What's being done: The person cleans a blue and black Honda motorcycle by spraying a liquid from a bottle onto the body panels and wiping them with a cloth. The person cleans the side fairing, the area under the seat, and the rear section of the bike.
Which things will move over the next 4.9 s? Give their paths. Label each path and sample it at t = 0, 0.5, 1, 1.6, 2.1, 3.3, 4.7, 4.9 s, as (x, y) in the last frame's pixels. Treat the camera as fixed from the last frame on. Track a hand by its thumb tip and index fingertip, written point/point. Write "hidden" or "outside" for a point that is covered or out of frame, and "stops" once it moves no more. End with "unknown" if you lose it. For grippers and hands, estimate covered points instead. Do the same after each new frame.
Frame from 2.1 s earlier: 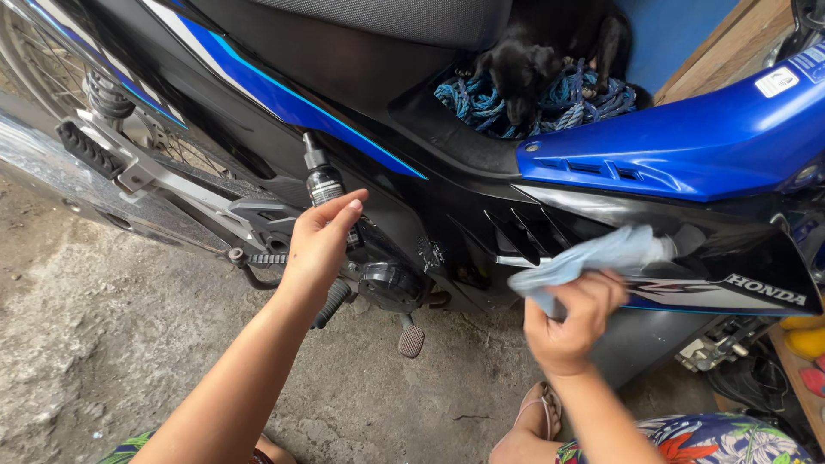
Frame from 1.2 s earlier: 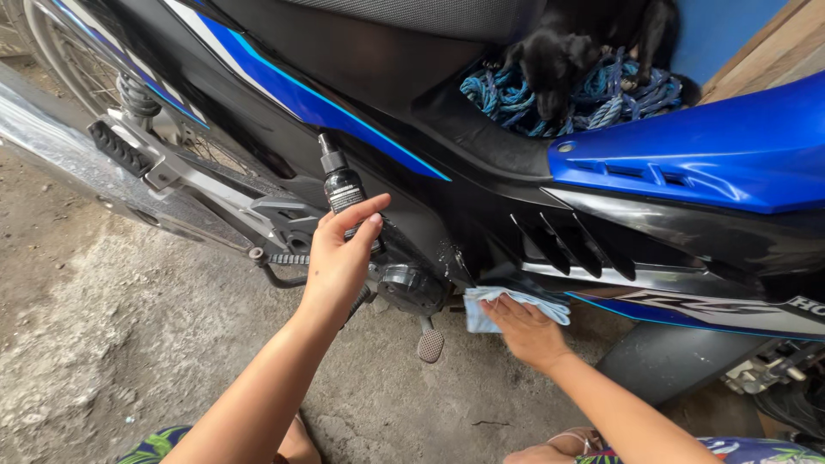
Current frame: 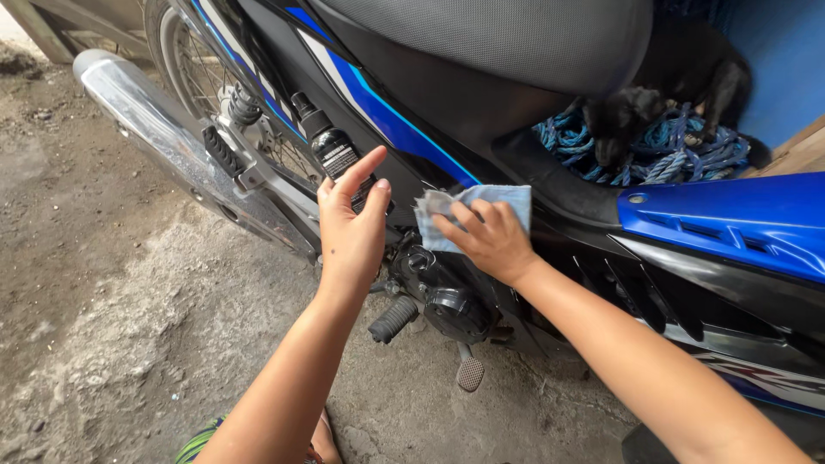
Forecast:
black spray bottle: (336, 155) (263, 142) (192, 151) (171, 126) (244, 136) (292, 127) (276, 142) (272, 134)
light blue cloth: (474, 217) (502, 257) (382, 138) (365, 130) (395, 163) (417, 180) (537, 327) (509, 302)
left hand: (384, 185)/(380, 151) (323, 167)/(311, 133) (263, 146)/(227, 117) (249, 142)/(217, 107) (293, 173)/(275, 131) (331, 168)/(319, 136) (355, 165)/(291, 123) (351, 163)/(288, 118)
right hand: (458, 231)/(434, 215) (490, 273)/(467, 256) (361, 166)/(323, 128) (348, 146)/(304, 110) (384, 186)/(348, 155) (406, 196)/(372, 166) (516, 338)/(509, 307) (488, 314)/(495, 280)

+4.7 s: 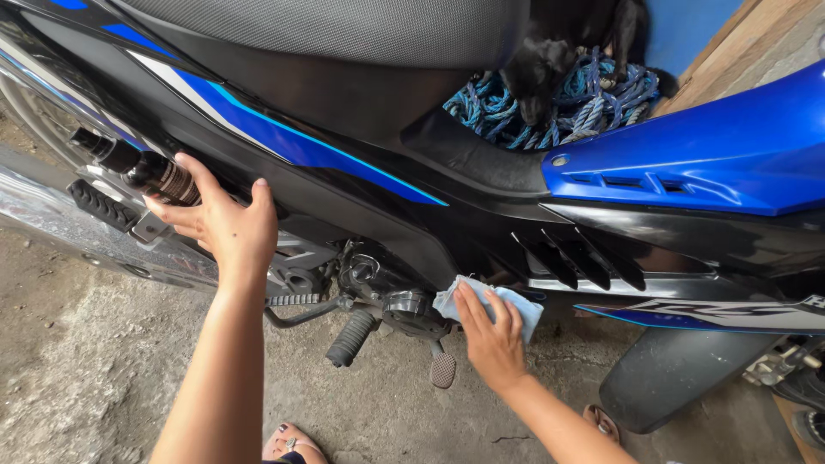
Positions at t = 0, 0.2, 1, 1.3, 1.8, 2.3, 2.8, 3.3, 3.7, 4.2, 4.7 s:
black spray bottle: (157, 175) (149, 168) (195, 151) (199, 142) (213, 142) (212, 138) (210, 135) (212, 135) (218, 132) (213, 131) (224, 128)
light blue cloth: (490, 305) (457, 287) (483, 333) (456, 294) (462, 307) (455, 294) (436, 282) (431, 271) (458, 303) (457, 282) (446, 256)
left hand: (261, 183)/(171, 151) (256, 181)/(166, 146) (296, 164)/(208, 123) (296, 176)/(216, 125) (300, 180)/(231, 125) (308, 174)/(235, 122) (304, 174)/(236, 118) (300, 183)/(233, 122) (298, 182)/(238, 121) (293, 181)/(233, 124) (289, 178)/(233, 125)
right hand: (473, 321)/(459, 292) (439, 304)/(439, 269) (465, 353)/(473, 316) (437, 308)/(436, 275) (444, 327)/(448, 291) (436, 318)/(443, 279) (425, 309)/(439, 267) (417, 295)/(425, 254) (449, 327)/(449, 288) (445, 301)/(440, 267) (440, 275)/(431, 244)

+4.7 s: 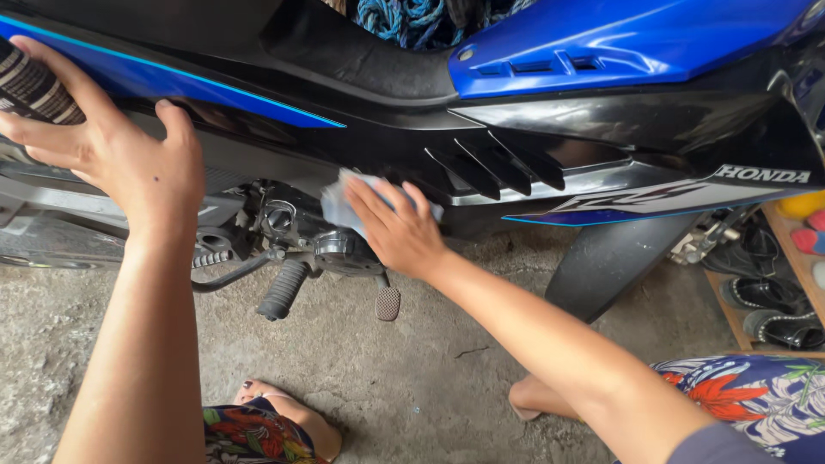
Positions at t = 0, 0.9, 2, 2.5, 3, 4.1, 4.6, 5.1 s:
black spray bottle: (28, 85) (317, 151) (314, 141) (365, 113) (400, 90) (316, 90) (355, 96) (372, 100)
light blue cloth: (371, 204) (381, 198) (487, 217) (818, 152) (515, 146) (422, 123) (551, 205) (635, 219)
left hand: (156, 140)/(37, 79) (316, 190)/(337, 156) (325, 187)/(327, 165) (374, 159)/(386, 119) (414, 148)/(421, 106) (354, 150)/(344, 98) (386, 157)/(380, 106) (401, 164)/(393, 114)
right hand: (369, 225)/(350, 192) (359, 204)/(342, 171) (458, 234)/(468, 207) (786, 177)/outside (499, 180)/(487, 140) (389, 151)/(375, 92) (508, 221)/(488, 186) (621, 216)/(692, 211)

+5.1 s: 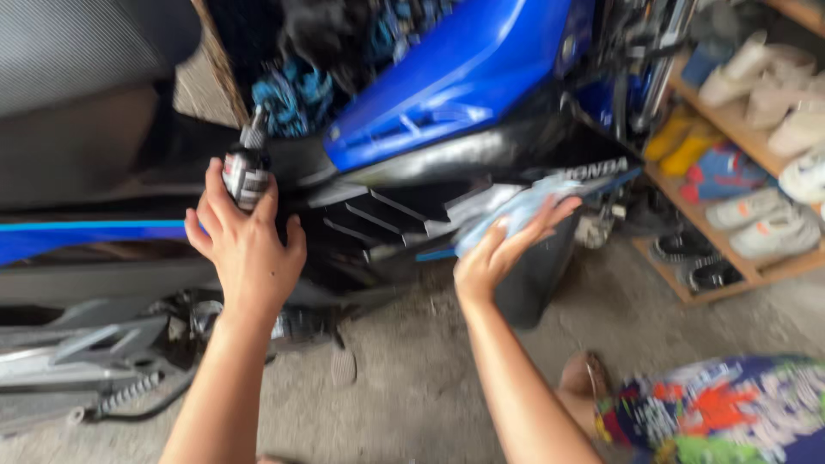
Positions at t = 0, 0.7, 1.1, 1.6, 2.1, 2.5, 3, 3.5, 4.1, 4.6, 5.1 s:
black spray bottle: (246, 175) (268, 189) (274, 191) (273, 190) (277, 190) (272, 188) (262, 201) (271, 209) (47, 196) outside outside
light blue cloth: (513, 215) (404, 285) (403, 277) (389, 286) (397, 294) (349, 295) (400, 281) (364, 304) (331, 276) (230, 266) (162, 263)
left hand: (295, 224)/(272, 182) (295, 233)/(288, 196) (294, 229)/(293, 197) (295, 232)/(292, 203) (297, 229)/(294, 199) (296, 240)/(291, 197) (284, 255)/(285, 208) (276, 260)/(291, 217) (135, 247)/(101, 178) outside outside
right hand: (503, 215)/(552, 196) (439, 248)/(434, 243) (435, 254)/(428, 243) (441, 261)/(428, 245) (428, 264)/(413, 244) (386, 279)/(359, 257) (440, 242)/(418, 225) (395, 265)/(378, 248) (307, 313)/(329, 267) (170, 299)/(98, 297) (121, 294)/(35, 292)

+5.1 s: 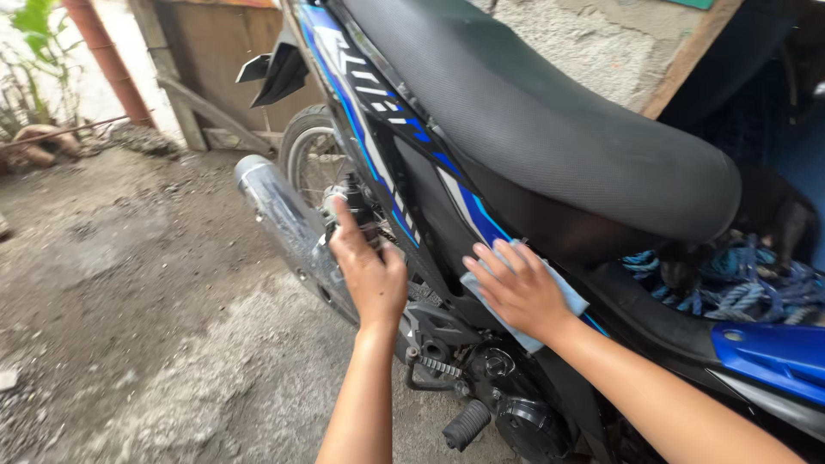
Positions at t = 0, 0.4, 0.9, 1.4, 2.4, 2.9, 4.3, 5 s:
black spray bottle: (351, 222) (396, 236) (336, 250) (325, 249) (305, 249) (314, 241) (326, 181) (331, 164)
light blue cloth: (526, 295) (557, 339) (425, 189) (401, 195) (385, 153) (358, 115) (414, 186) (390, 144)
left hand: (385, 248)/(330, 200) (427, 245)/(389, 214) (367, 245)/(328, 239) (356, 252)/(318, 242) (330, 251)/(289, 231) (337, 243)/(296, 223) (351, 180)/(319, 173) (356, 169)/(324, 153)
right hand: (480, 289)/(467, 260) (525, 345)/(501, 317) (393, 183)/(373, 154) (388, 239)/(362, 204) (373, 195)/(348, 149) (321, 136)/(302, 99) (398, 201)/(374, 166) (375, 179)/(365, 133)

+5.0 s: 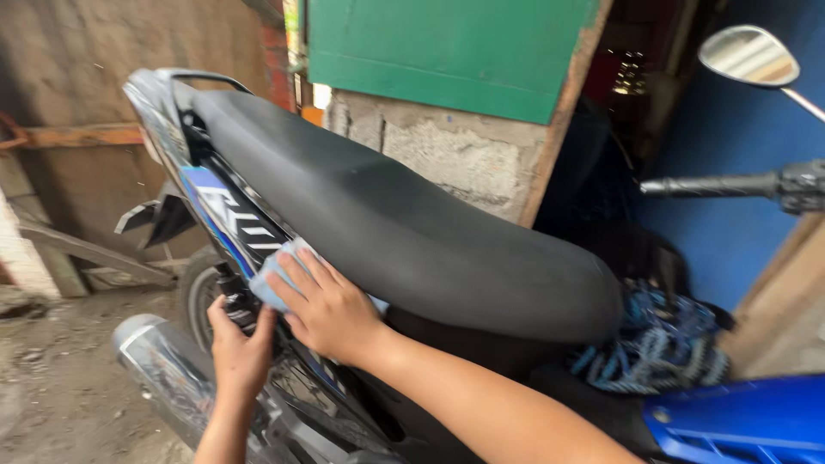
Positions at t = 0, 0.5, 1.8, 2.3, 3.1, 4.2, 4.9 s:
black spray bottle: (240, 304) (261, 343) (220, 368) (232, 364) (229, 366) (246, 357) (266, 415)
light blue cloth: (303, 281) (391, 345) (415, 371) (348, 353) (314, 323) (322, 311) (506, 400)
left hand: (269, 305)/(229, 292) (287, 346)/(251, 333) (250, 371)/(204, 363) (260, 366)/(215, 357) (258, 360)/(212, 359) (276, 351)/(230, 344) (303, 419)/(259, 389)
right hand: (292, 319)/(273, 276) (379, 385)/(350, 351) (407, 412)/(372, 384) (345, 388)/(306, 379) (299, 364)/(258, 338) (311, 314)/(303, 269) (487, 421)/(495, 368)

